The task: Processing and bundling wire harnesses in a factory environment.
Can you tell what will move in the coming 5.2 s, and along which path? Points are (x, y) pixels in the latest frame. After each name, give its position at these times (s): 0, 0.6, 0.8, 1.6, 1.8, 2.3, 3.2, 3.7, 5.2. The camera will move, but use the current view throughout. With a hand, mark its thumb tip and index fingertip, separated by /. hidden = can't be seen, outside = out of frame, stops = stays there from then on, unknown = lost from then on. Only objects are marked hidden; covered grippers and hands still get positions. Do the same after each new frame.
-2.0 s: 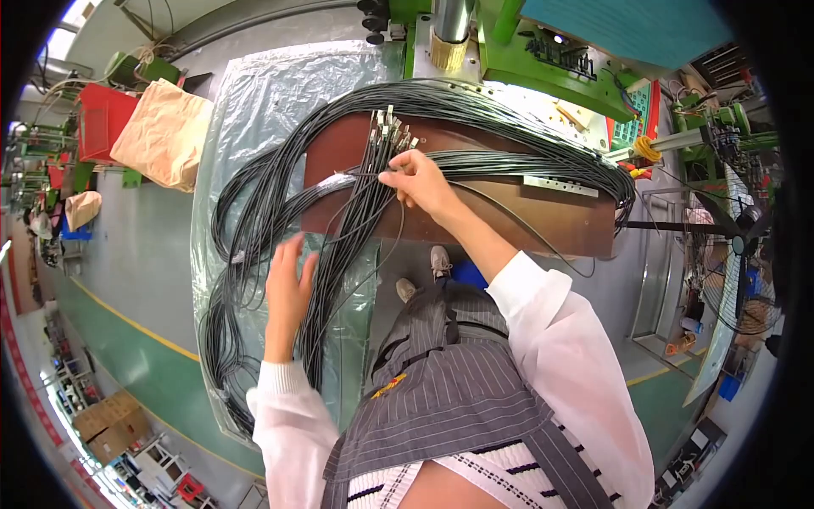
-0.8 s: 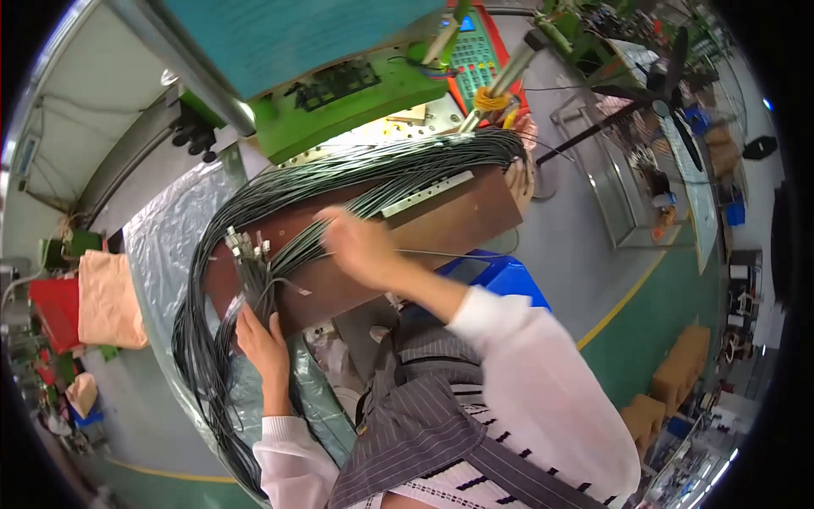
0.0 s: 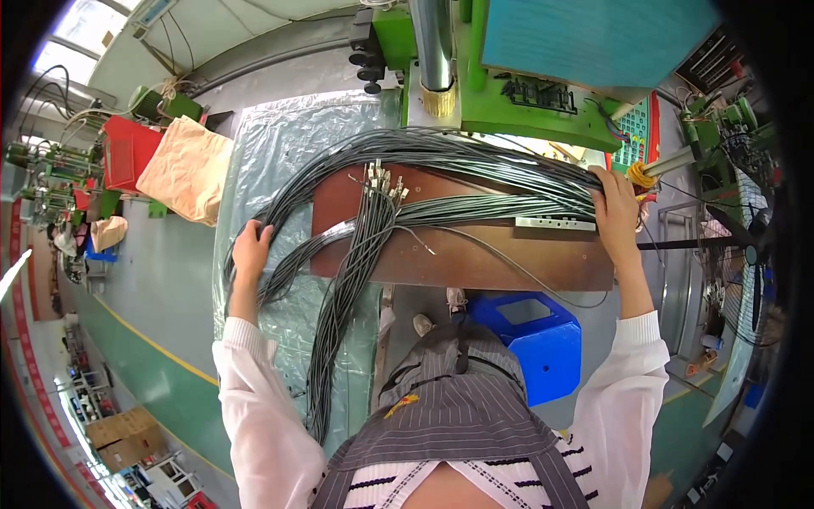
black cable bundle with silver connectors: (426, 146) (421, 73) (348, 93) (369, 242) (320, 309) (321, 308) (315, 294) (311, 285) (440, 345)
left hand: (270, 227)/(259, 226) (284, 193)/(248, 159) (334, 121)/(332, 52) (288, 359)/(281, 318) (317, 365)/(325, 352) (298, 372)/(294, 370) unknown
right hand: (597, 188)/(597, 166) (507, 96)/(456, 52) (395, 102)/(265, 84) (514, 226)/(461, 201) (335, 333)/(316, 317) (377, 315)/(359, 299) (468, 268)/(451, 257) (408, 329)/(381, 311) (439, 364)/(407, 319)

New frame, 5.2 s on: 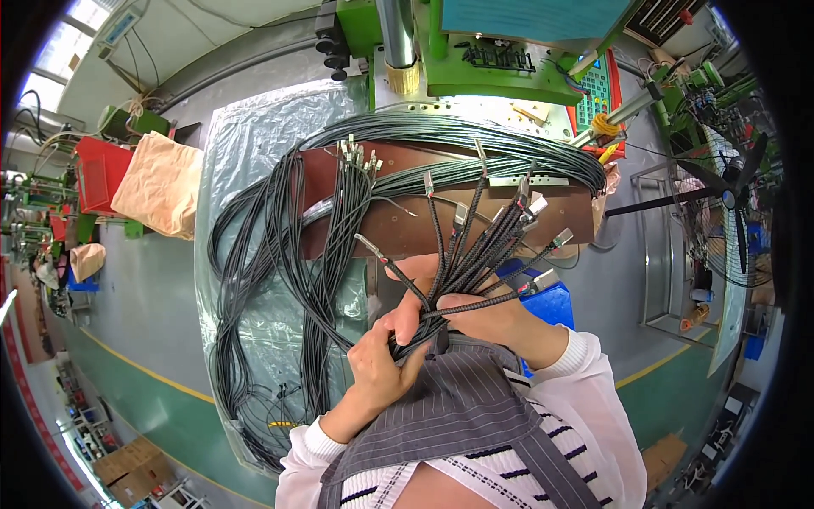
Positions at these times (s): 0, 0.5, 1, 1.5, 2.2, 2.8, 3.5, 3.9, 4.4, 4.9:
black cable bundle with silver connectors: (432, 312) (435, 288) (434, 287) (462, 281) (430, 336) (414, 315) (410, 311) (424, 301) (481, 300) (556, 285)
thick black cable bundle with angled plugs: (432, 129) (432, 129) (432, 129) (432, 129) (414, 143) (436, 151) (404, 155) (444, 240) (593, 265) (563, 189)
left hand: (427, 340)/(392, 311) (453, 311)/(414, 238) (413, 264)/(427, 254) (442, 284)/(447, 250) (328, 146)/(324, 140) (332, 162)/(325, 152) (257, 173)/(257, 150) (298, 326)/(288, 307) (471, 239)/(468, 214) (618, 182)/(611, 198)
right hand: (437, 304)/(397, 269) (425, 301)/(406, 294) (420, 312)/(391, 305) (427, 294)/(422, 296) (563, 258)/(557, 253) (542, 233)/(534, 228) (535, 210)/(531, 199) (556, 203)/(548, 178) (652, 255)/(629, 229) (512, 238)/(505, 220)

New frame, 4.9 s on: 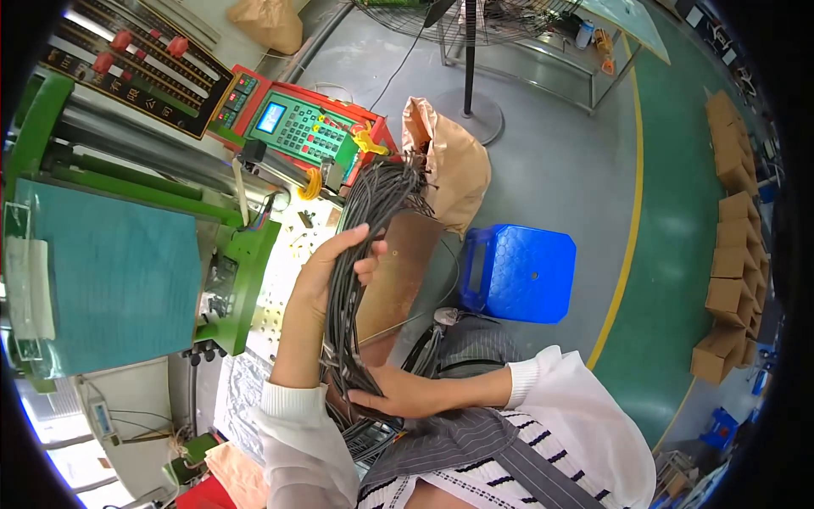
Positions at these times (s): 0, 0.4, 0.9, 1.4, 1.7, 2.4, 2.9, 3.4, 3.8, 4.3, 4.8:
black cable bundle with silver connectors: (420, 363) (413, 370) (404, 324) (375, 360) (382, 389) (280, 403) (416, 330) (323, 492) stops
thick black cable bundle with angled plugs: (343, 299) (241, 360) (221, 508) outside outside outside hidden outside outside (234, 498) (224, 469)
left hand: (360, 226)/(382, 228) (250, 398)/(278, 333) outside/(250, 478) outside outside unknown
right hand: (347, 396)/(343, 374) (441, 333)/(430, 336) (335, 320)/(311, 290) (277, 420)/(253, 397) (292, 430)/(278, 415) (129, 456)/(130, 443) (246, 364)/(234, 359) outside outside outside/(218, 497) (246, 484)/(201, 463)

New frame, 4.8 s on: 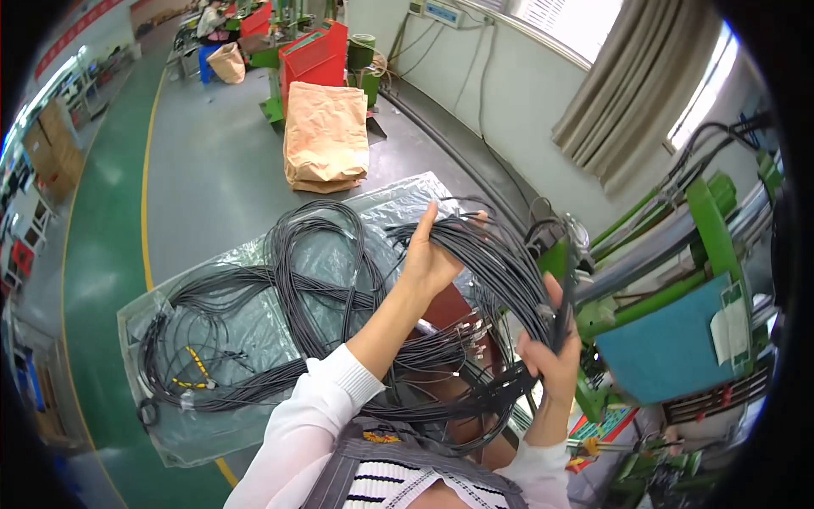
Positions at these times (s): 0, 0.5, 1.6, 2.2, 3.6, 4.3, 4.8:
thick black cable bundle with angled plugs: (515, 286) (507, 256) (461, 283) (453, 283) (465, 258) (491, 307) (492, 309)
left hand: (432, 201)/(475, 211) (458, 189)/(472, 162) (431, 252)/(444, 160) (383, 236)/(396, 163) (396, 191)/(417, 202) (469, 256)/(498, 262) (478, 253)/(502, 260)
right hand: (528, 348)/(547, 281) (559, 354)/(564, 335) (546, 367)/(545, 348) (546, 374)/(554, 346) (485, 282)/(483, 278) (492, 322)/(497, 302) (506, 349)/(513, 337)

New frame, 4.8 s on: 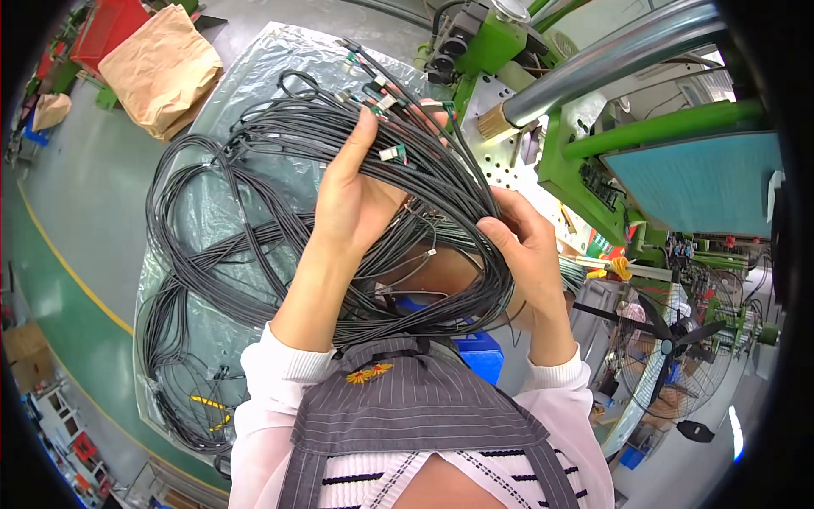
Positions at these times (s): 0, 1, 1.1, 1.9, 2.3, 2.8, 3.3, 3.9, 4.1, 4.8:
thick black cable bundle with angled plugs: (432, 178) (446, 184) (446, 189) (438, 171) (442, 169) (435, 164) (444, 179) (433, 172) (424, 169) (425, 188)
left hand: (360, 107)/(409, 94) (425, 166)/(421, 101) (434, 176)/(422, 99) (445, 206)/(443, 124) (451, 200)/(447, 129) (449, 193)/(452, 139) (452, 171)/(460, 156) (462, 212)/(465, 147) (464, 216)/(457, 149) (432, 175)/(447, 143)
right hand: (481, 224)/(483, 193) (511, 194)/(511, 183) (520, 187)/(520, 175) (471, 197)/(478, 172) (483, 179)/(482, 161) (483, 175)/(493, 158) (492, 164)/(498, 153) (460, 193)/(466, 169) (461, 184)/(466, 164) (539, 133)/(534, 142)

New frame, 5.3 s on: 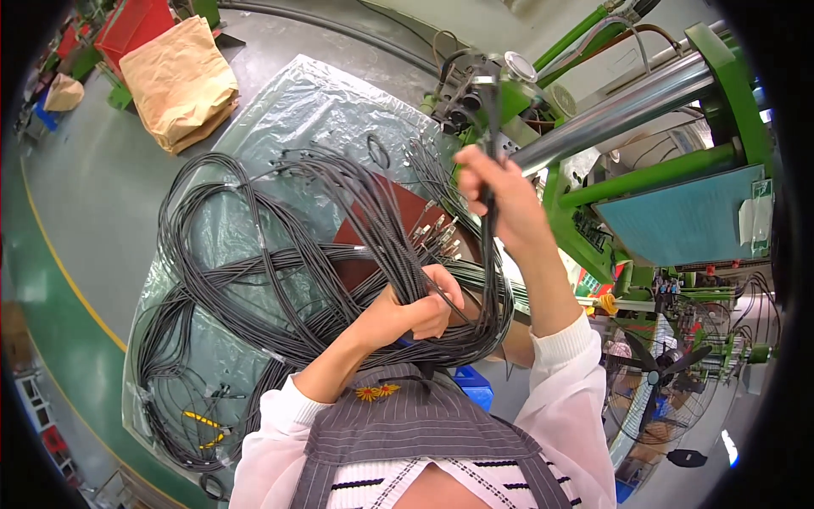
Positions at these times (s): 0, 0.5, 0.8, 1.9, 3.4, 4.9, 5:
thick black cable bundle with angled plugs: (413, 280) (407, 279) (410, 278) (292, 334) (280, 360) (288, 299) (286, 298)
left hand: (447, 300)/(455, 302) (445, 304)/(465, 276) (421, 286)/(435, 225) (295, 356)/(308, 316) (160, 204)/(275, 113) (223, 217)/(220, 145) (223, 224)/(223, 144)
right hand: (475, 149)/(459, 158) (460, 162)/(432, 154) (623, 237)/(609, 234) (691, 313)/(690, 302) (548, 273)/(529, 256) (621, 227)/(608, 229) (625, 228)/(610, 230)

